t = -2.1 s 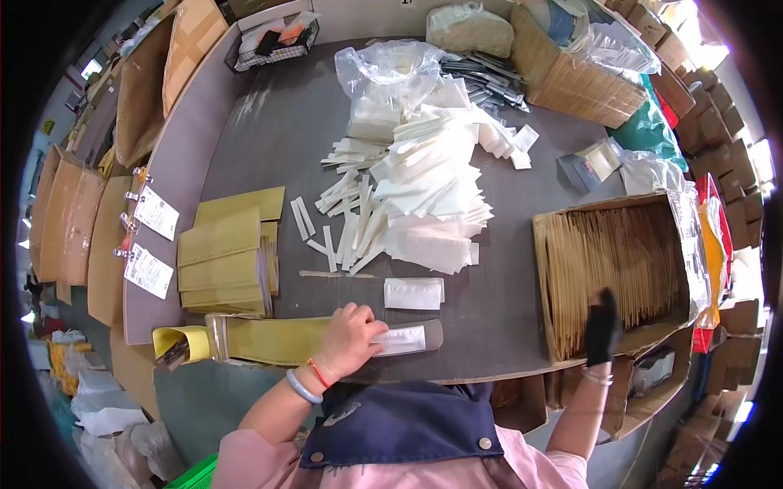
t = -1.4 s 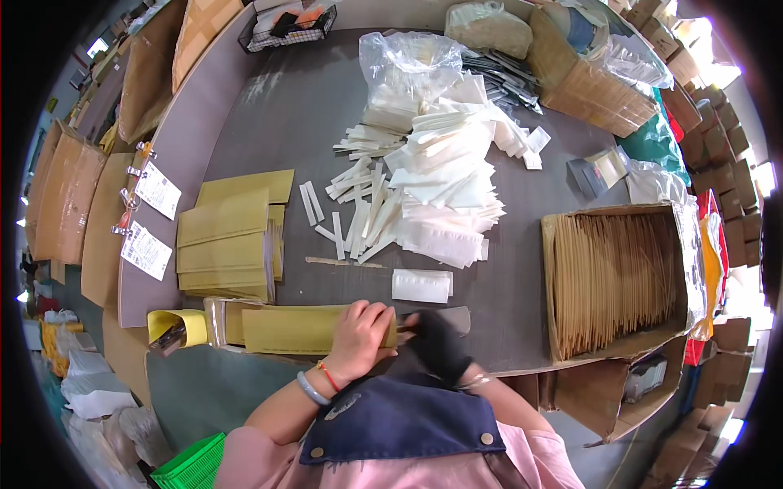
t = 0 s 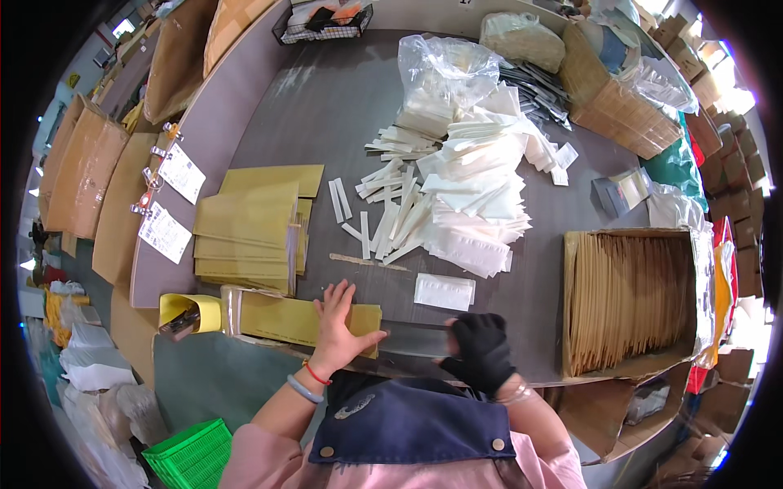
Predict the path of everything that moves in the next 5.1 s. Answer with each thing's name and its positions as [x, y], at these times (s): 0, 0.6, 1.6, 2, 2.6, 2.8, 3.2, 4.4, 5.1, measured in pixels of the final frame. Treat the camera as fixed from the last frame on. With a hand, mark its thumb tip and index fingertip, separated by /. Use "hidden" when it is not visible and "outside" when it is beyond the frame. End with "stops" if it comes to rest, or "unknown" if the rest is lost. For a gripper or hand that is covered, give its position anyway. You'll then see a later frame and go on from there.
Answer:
clear plastic guide strip: [422, 340] [414, 340] [444, 336] [444, 336] [444, 336] [444, 336] [428, 337] [405, 335] [437, 331]
kraft paper sleeve: [306, 322] [306, 322] [306, 322] [306, 322] [325, 326] [326, 326] [315, 321] [243, 253] [243, 253]
pair of wooden chopsticks: hidden hidden hidden [568, 291] [416, 331] [419, 329] hidden hidden hidden
white napkin packet: [443, 291] [443, 291] [442, 289] [444, 286] [412, 338] [408, 332] hidden hidden hidden
narrow white toothpick packet: [365, 235] [365, 235] [365, 235] [365, 235] [365, 235] [365, 235] [365, 235] [365, 235] [409, 268]
left hand: [382, 335]/[350, 285] [397, 296]/[386, 265] [418, 300]/[419, 285] [420, 306]/[416, 299] [399, 361]/[404, 320] [397, 356]/[402, 312] [383, 348]/[399, 335] [381, 334]/[351, 284] [399, 275]/[391, 272]
right hand: [439, 363]/[449, 326] [424, 354]/[433, 316] [608, 320]/[615, 317] [592, 316]/[590, 310] [435, 344]/[430, 335] [464, 334]/[465, 325] [434, 356]/[440, 323] [415, 357]/[423, 320] [610, 331]/[621, 324]

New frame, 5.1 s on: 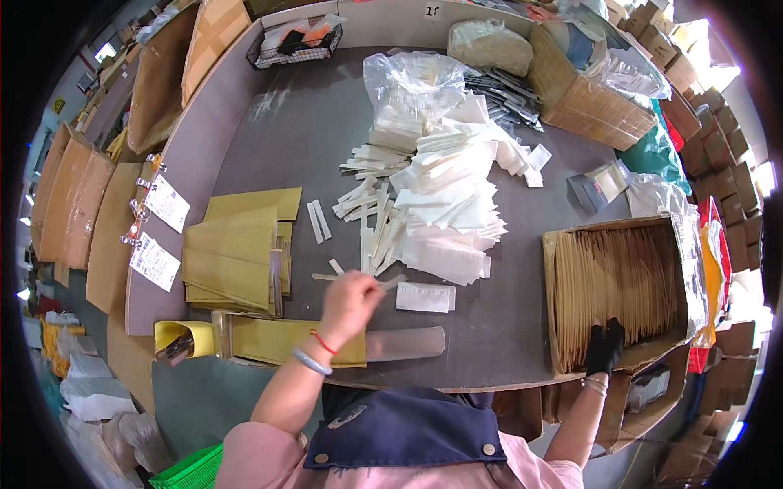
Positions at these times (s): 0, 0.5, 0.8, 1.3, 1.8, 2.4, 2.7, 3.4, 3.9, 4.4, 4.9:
clear plastic guide strip: [405, 344] [405, 344] [405, 344] [405, 344] [405, 344] [405, 344] [405, 344] [405, 344] [405, 344] [405, 344] [428, 344]
kraft paper sleeve: [297, 341] [297, 341] [297, 341] [304, 345] [320, 344] [309, 340] [300, 340] [297, 341] [304, 340] [307, 342] [315, 344]
wooden chopstick: hidden [623, 273] [490, 301] [401, 345] [408, 338] [422, 347] [422, 347] [422, 347] [422, 347] [410, 351] hidden
bent wooden chopstick: hidden hidden [486, 303] [400, 347] [413, 342] [469, 359] [523, 424] hidden hidden hidden hidden
wooden chopstick: hidden hidden hidden hidden hidden hidden hidden hidden [455, 341] [410, 341] hidden
white napkin packet: [425, 297] [421, 296] [407, 346] [402, 345] [400, 341] [393, 345] [393, 345] [393, 345] [393, 345] [393, 345] hidden
narrow white toothpick packet: [387, 285] [419, 292] [408, 342] hidden hidden hidden hidden hidden hidden hidden hidden
left hand: [380, 292]/[372, 289] [404, 303]/[401, 290] [394, 351]/[391, 334] [375, 370]/[371, 331] [387, 366]/[398, 334] [373, 366]/[382, 336] [362, 365]/[372, 334] [362, 365]/[371, 334] [369, 365]/[375, 322] [376, 370]/[381, 329] [380, 357]/[392, 328]
right hand: [598, 324]/[608, 317] [614, 320]/[618, 317] [529, 326]/[529, 320] [442, 353]/[438, 341] [437, 341]/[439, 335] [527, 378]/[528, 375] [540, 458]/[542, 458] [573, 323]/[578, 320] [506, 349]/[500, 342] [434, 348]/[433, 341] [397, 361]/[400, 334]

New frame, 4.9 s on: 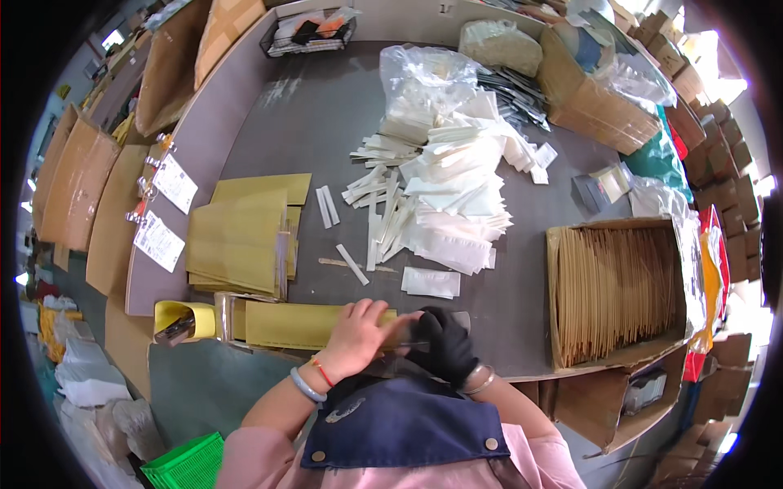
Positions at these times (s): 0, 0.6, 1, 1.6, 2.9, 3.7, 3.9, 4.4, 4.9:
clear plastic guide strip: [440, 326] [436, 320] [391, 330] [430, 326] [430, 326] [439, 320] [436, 326] [409, 329] [422, 327]
kraft paper sleeve: [321, 326] [239, 245] [239, 245] hidden hidden hidden hidden hidden hidden
kraft paper sleeve: hidden [300, 323] [300, 323] [300, 323] [324, 327] [240, 200] stops
white napkin packet: [431, 282] [431, 282] [431, 282] [436, 282] [408, 329] hidden hidden hidden hidden
narrow white toothpick packet: [352, 264] [352, 264] [352, 264] [414, 276] hidden hidden hidden hidden hidden
narrow white toothpick packet: hidden hidden hidden hidden [373, 247] [373, 247] [373, 247] [373, 247] [381, 269]
left hand: [385, 343]/[400, 313] [374, 329]/[343, 290] [373, 330]/[348, 291] [415, 290]/[413, 280] [394, 354]/[398, 310] [367, 328]/[346, 288] [371, 333]/[341, 292] [375, 268]/[364, 256] [369, 284]/[363, 279]
right hand: [403, 347]/[408, 320] [463, 347]/[477, 312] [396, 355]/[400, 316] [597, 319]/[606, 315] [454, 329]/[453, 316] [452, 345]/[464, 310] [450, 351]/[458, 315] [448, 323]/[457, 295] [595, 320]/[604, 318]

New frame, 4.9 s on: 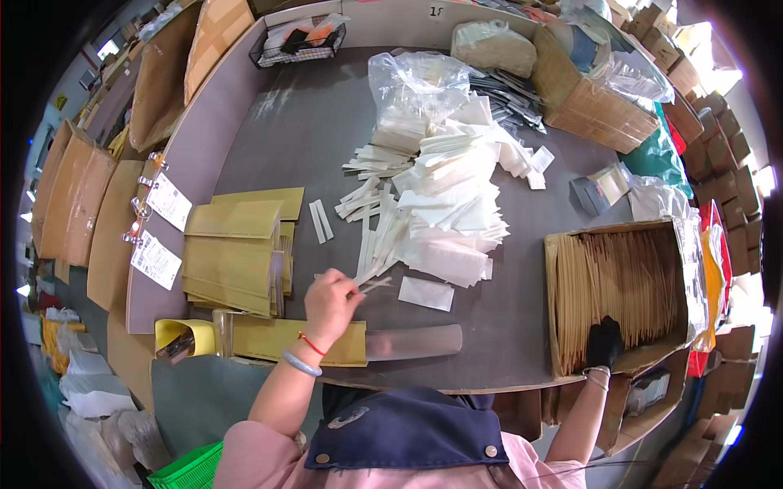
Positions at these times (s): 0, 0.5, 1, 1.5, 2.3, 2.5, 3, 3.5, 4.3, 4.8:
clear plastic guide strip: [414, 342] [414, 342] [414, 342] [450, 334] [435, 344] [399, 347] [420, 345] stops
kraft paper sleeve: [297, 341] [297, 341] [300, 342] [321, 341] [235, 221] [235, 221] hidden hidden hidden hidden
pair of wooden chopsticks: hidden [588, 279] [435, 345] hidden hidden hidden hidden hidden hidden hidden
pair of wooden chopsticks: hidden hidden hidden hidden hidden hidden hidden hidden [620, 288] [449, 349]
white napkin packet: [426, 293] [426, 298] [409, 343] hidden hidden hidden hidden hidden hidden hidden
white napkin packet: hidden hidden hidden hidden hidden hidden hidden [426, 307] [425, 304] [416, 349]
bunch of white napkin packets: hidden hidden hidden hidden hidden hidden [445, 256] [434, 294] stops
narrow white toothpick packet: [374, 285] [424, 298] [402, 350] hidden hidden hidden hidden hidden hidden hidden
narrow white toothpick packet: hidden [355, 284] [355, 284] [355, 284] [355, 284] [355, 284] [364, 276] [342, 281] [420, 307] hidden
left hand: [365, 299]/[357, 294] [412, 317]/[405, 303] [376, 364]/[374, 332] [393, 359]/[402, 319] [368, 347]/[334, 305] [369, 347]/[338, 305] [348, 287]/[342, 284] [328, 292]/[325, 290] [409, 327]/[402, 318] [375, 369]/[373, 333]
right hand: [596, 324]/[604, 321] [598, 322]/[599, 318] [478, 349]/[472, 337] [405, 360]/[411, 330] [450, 363]/[462, 328] [411, 368]/[417, 332] [456, 283]/[462, 254] [483, 321]/[487, 290] [614, 320]/[617, 319] [465, 352]/[456, 339]

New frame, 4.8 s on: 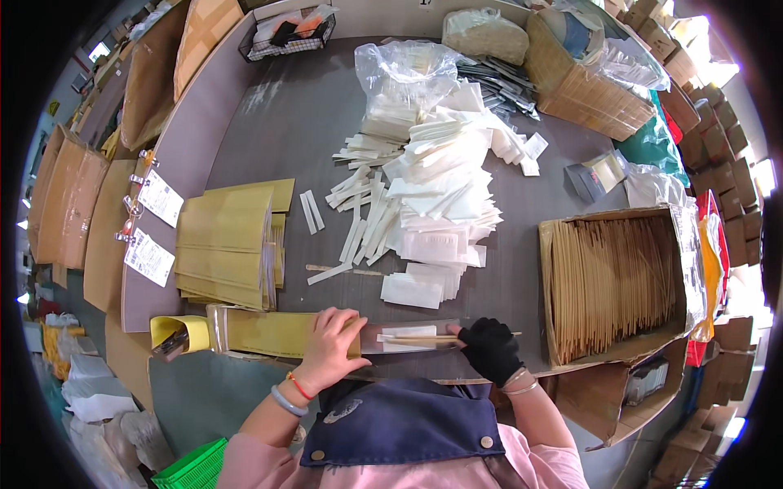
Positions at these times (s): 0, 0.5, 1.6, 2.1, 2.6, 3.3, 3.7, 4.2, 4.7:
clear plastic guide strip: [418, 335] [446, 321] [386, 338] [415, 335] stops
kraft paper sleeve: [295, 334] [318, 333] [223, 215] stops
pair of wooden chopsticks: hidden hidden hidden hidden hidden [484, 285] [453, 305] [462, 293] [449, 306]
white napkin packet: [410, 291] [410, 291] [410, 291] [410, 291] [413, 293] [416, 295] [418, 323] [414, 317] [407, 335]
narrow white toothpick packet: [329, 273] [329, 273] [329, 273] [336, 271] [407, 285] hidden hidden hidden hidden
left hand: [369, 360]/[365, 324] [388, 352]/[390, 312] [364, 338]/[328, 293] [331, 278]/[326, 275] [393, 299]/[389, 282] [398, 314]/[390, 300] [398, 339]/[394, 326] [405, 330]/[397, 327] [402, 349]/[400, 343]
right hand: [460, 341]/[450, 328] [401, 346]/[402, 321] [396, 358]/[398, 321] [584, 306]/[594, 299] [599, 311]/[606, 307] [523, 315]/[522, 312] [490, 327]/[484, 314] [499, 322]/[495, 309] [493, 327]/[488, 315]

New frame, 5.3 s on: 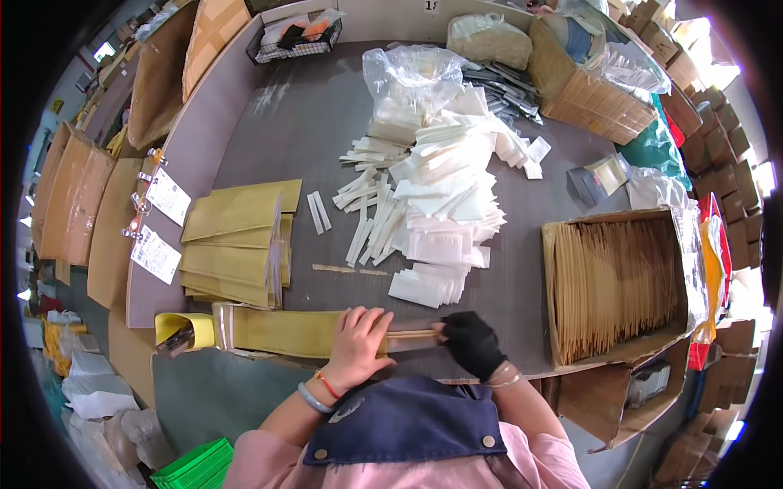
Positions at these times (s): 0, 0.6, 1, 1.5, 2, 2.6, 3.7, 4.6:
clear plastic guide strip: [416, 335] [420, 320] [434, 319] [431, 325] [437, 321] [429, 340] [412, 333] [412, 333]
stack of kraft paper sleeves: [235, 244] [235, 244] [237, 239] [267, 111] [289, 81] stops
kraft paper sleeve: [307, 334] [268, 290] [228, 260] hidden hidden hidden hidden hidden
white napkin packet: hidden hidden hidden hidden [421, 288] [421, 288] [416, 289] [412, 334]
left hand: [388, 360]/[387, 318] [325, 321]/[334, 308] [272, 299]/[230, 244] [300, 154]/[272, 119] [339, 311]/[332, 288] [375, 339]/[340, 299] [396, 290]/[393, 280] [395, 344]/[393, 327]
right hand: [447, 336]/[444, 327] [445, 347]/[457, 314] [451, 347]/[468, 317] [448, 352]/[467, 323] [460, 349]/[477, 320] [445, 361]/[453, 324] [594, 317]/[603, 309] [509, 326]/[508, 318]

